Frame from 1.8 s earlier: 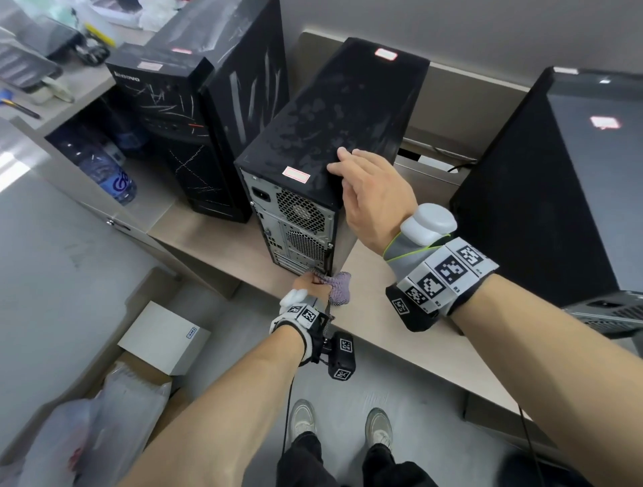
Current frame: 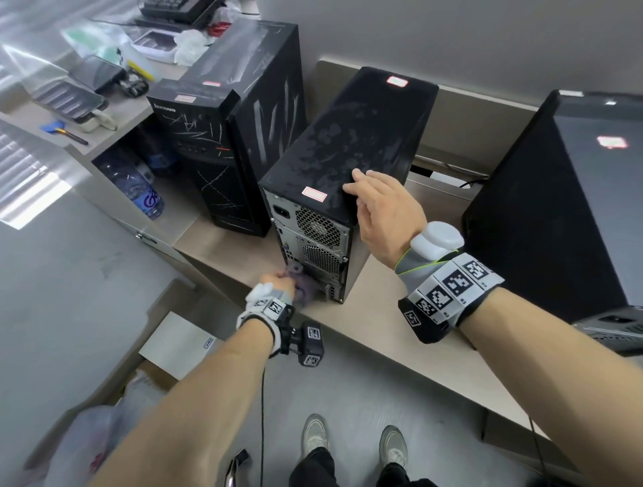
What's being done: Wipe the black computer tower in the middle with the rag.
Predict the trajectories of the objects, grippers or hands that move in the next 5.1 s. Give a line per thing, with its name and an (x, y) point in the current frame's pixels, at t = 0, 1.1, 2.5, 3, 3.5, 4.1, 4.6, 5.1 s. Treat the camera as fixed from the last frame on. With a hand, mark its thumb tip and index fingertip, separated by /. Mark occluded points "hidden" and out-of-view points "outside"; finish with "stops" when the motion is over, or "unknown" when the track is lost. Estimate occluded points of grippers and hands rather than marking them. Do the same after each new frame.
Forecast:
black computer tower with smudged top: (344, 183) (344, 183) (344, 183) (344, 183) (343, 187) (382, 196) (414, 211) (410, 205)
purple rag: (303, 285) (300, 280) (281, 219) (272, 216) (272, 163) (327, 240) (392, 277) (340, 190)
left hand: (295, 281)/(293, 277) (285, 264)/(286, 263) (261, 201)/(262, 196) (258, 199)/(257, 189) (282, 171)/(276, 168) (324, 207)/(326, 201) (406, 245)/(391, 252) (346, 168)/(346, 161)
right hand: (363, 196)/(348, 190) (366, 209)/(350, 192) (365, 208)/(351, 193) (364, 204)/(349, 186) (357, 205)/(374, 198) (433, 202)/(420, 197) (487, 186)/(478, 184) (481, 188)/(483, 180)

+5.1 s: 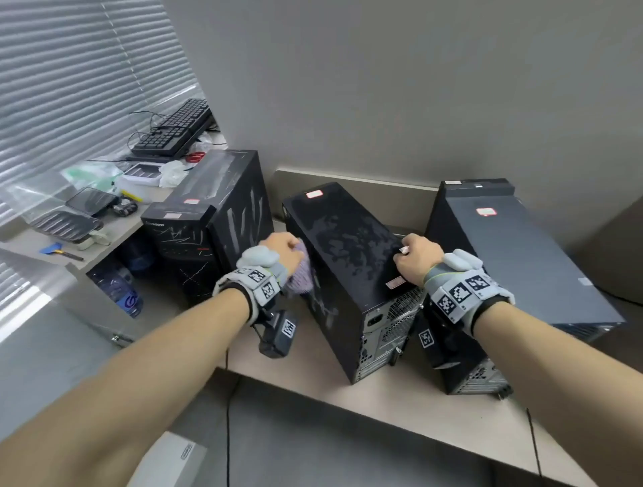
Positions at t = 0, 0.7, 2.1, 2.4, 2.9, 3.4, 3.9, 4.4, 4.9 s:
black computer tower with smudged top: (352, 276) (345, 272) (341, 262) stops
purple rag: (300, 271) (288, 197) (275, 263) (277, 274) (355, 273) (300, 269) (391, 254) (322, 270) (410, 279)
left hand: (302, 255)/(302, 249) (286, 206)/(286, 202) (255, 237)/(240, 234) (259, 245)/(242, 245) (342, 258)/(355, 252) (284, 248)/(290, 246) (380, 261)/(382, 264) (317, 251)/(319, 251) (406, 256)/(403, 260)
right hand: (400, 256)/(402, 249) (402, 274)/(417, 300) (416, 235)/(418, 241) (410, 228)/(416, 231) (405, 239)/(415, 237) (399, 243)/(405, 242) (414, 244)/(413, 240) (412, 243)/(412, 242) (426, 245)/(420, 237)

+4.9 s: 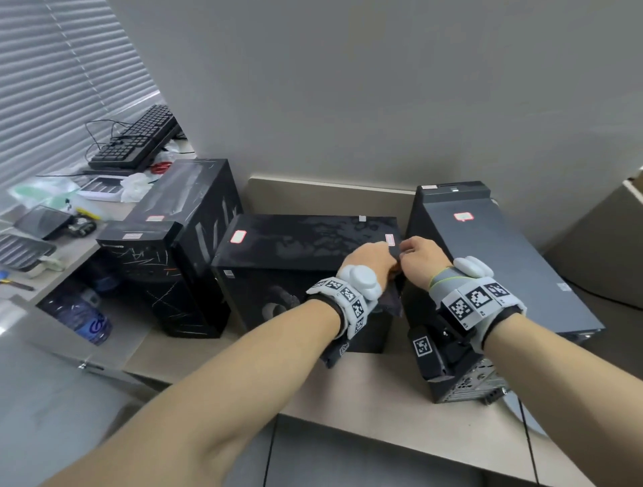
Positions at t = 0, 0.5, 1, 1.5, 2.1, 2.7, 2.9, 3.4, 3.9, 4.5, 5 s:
purple rag: (391, 293) (291, 284) (255, 300) (233, 273) (216, 231) (228, 241) (260, 230) (255, 244) (269, 299) (239, 288) (252, 289)
left hand: (386, 268)/(383, 272) (294, 266)/(297, 267) (248, 291)/(245, 288) (224, 286)/(231, 282) (200, 266)/(208, 264) (202, 255)/(210, 245) (202, 259)/(213, 243) (209, 250)/(219, 236) (216, 260)/(224, 247) (193, 269)/(223, 245) (192, 275)/(224, 246)
right hand: (407, 256)/(400, 247) (331, 257)/(326, 246) (258, 310)/(271, 308) (240, 277)/(232, 262) (214, 254)/(208, 250) (235, 266)/(222, 264) (272, 247)/(266, 241) (267, 261)/(256, 246) (261, 292)/(276, 299) (240, 282)/(242, 278) (255, 283)/(254, 281)

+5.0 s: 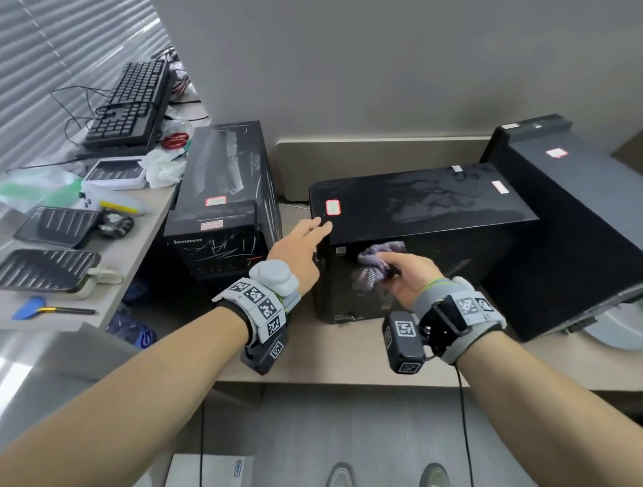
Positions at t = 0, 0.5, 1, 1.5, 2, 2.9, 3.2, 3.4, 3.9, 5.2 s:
purple rag: (374, 264) (376, 276) (384, 266) (421, 263) (481, 255) (500, 252) (491, 252) (516, 245) (515, 241) (459, 286)
left hand: (299, 260)/(328, 221) (306, 253)/(328, 223) (338, 235)/(327, 230) (335, 237)/(327, 226) (337, 240)/(327, 223) (387, 221)/(369, 218) (389, 221)/(368, 218) (390, 220)/(369, 218) (391, 221)/(370, 217) (385, 222)/(372, 220)
right hand: (374, 257)/(376, 255) (378, 271)/(380, 269) (391, 263)/(391, 260) (424, 264)/(427, 256) (480, 253)/(484, 245) (500, 249)/(502, 243) (491, 249)/(494, 244) (517, 236)/(522, 233) (517, 230)/(519, 230) (456, 273)/(461, 273)

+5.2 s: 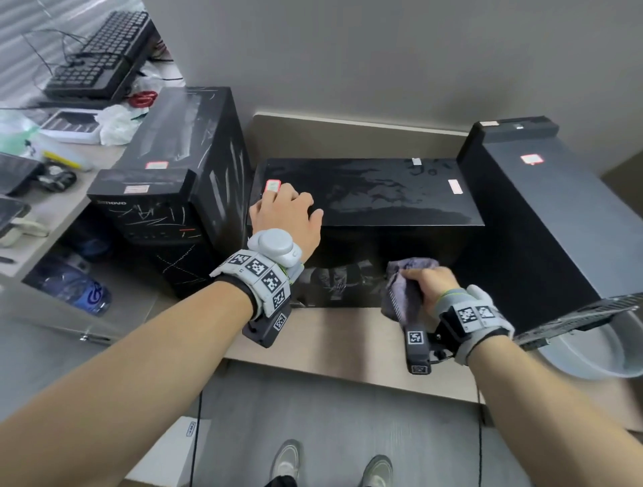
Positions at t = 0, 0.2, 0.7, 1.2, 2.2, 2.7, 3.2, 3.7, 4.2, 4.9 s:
purple rag: (402, 286) (405, 284) (413, 268) (427, 275) (307, 292) (300, 291) (299, 303) (274, 311) (321, 312) (291, 300)
left hand: (316, 209)/(308, 206) (315, 208)/(307, 204) (316, 207)/(307, 206) (317, 206)/(309, 204) (237, 218)/(270, 189) (232, 224)/(268, 190) (231, 229)/(269, 192) stops
right hand: (401, 273)/(406, 273) (405, 269)/(409, 270) (411, 252)/(416, 254) (419, 256)/(428, 259) (311, 280)/(317, 281) (299, 284)/(304, 288) (298, 293)/(304, 296) (275, 301)/(283, 304) (323, 301)/(325, 302) (296, 296)/(297, 292)

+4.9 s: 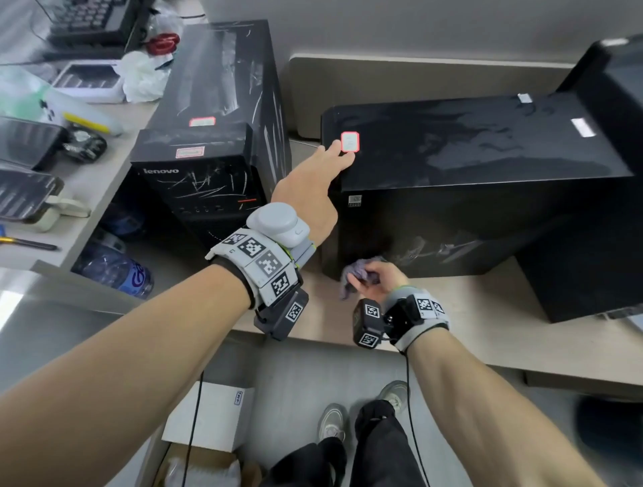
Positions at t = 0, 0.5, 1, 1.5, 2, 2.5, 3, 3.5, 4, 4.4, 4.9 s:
purple rag: (358, 274) (348, 273) (411, 270) (392, 261) (435, 268) (445, 272) (449, 240) (466, 262) (510, 249) (538, 227) (552, 210)
left hand: (307, 198)/(347, 149) (313, 198)/(350, 150) (315, 196)/(350, 149) (321, 193)/(351, 153) (346, 177)/(354, 151) (394, 178)/(393, 165) (398, 178)/(397, 163) (398, 179)/(393, 161) (473, 169)/(480, 155) (473, 170)/(478, 162) (475, 169)/(470, 165)
right hand: (363, 269)/(366, 265) (361, 272)/(363, 268) (414, 254)/(424, 263) (414, 254)/(417, 251) (450, 258)/(455, 254) (457, 270)/(456, 266) (470, 232)/(470, 224) (483, 255)/(480, 249) (536, 242)/(538, 235) (574, 212)/(576, 202) (583, 197)/(591, 190)

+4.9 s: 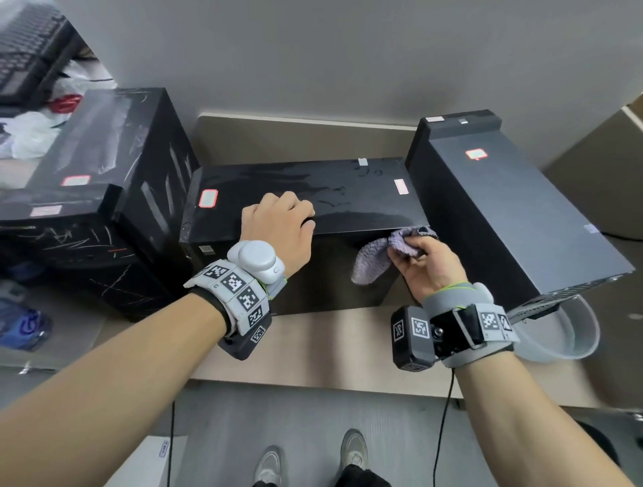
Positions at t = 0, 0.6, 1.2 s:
purple rag: (382, 254) (376, 299) (356, 314)
right hand: (403, 242)/(404, 238) (385, 297)/(387, 292) (376, 304)/(376, 300)

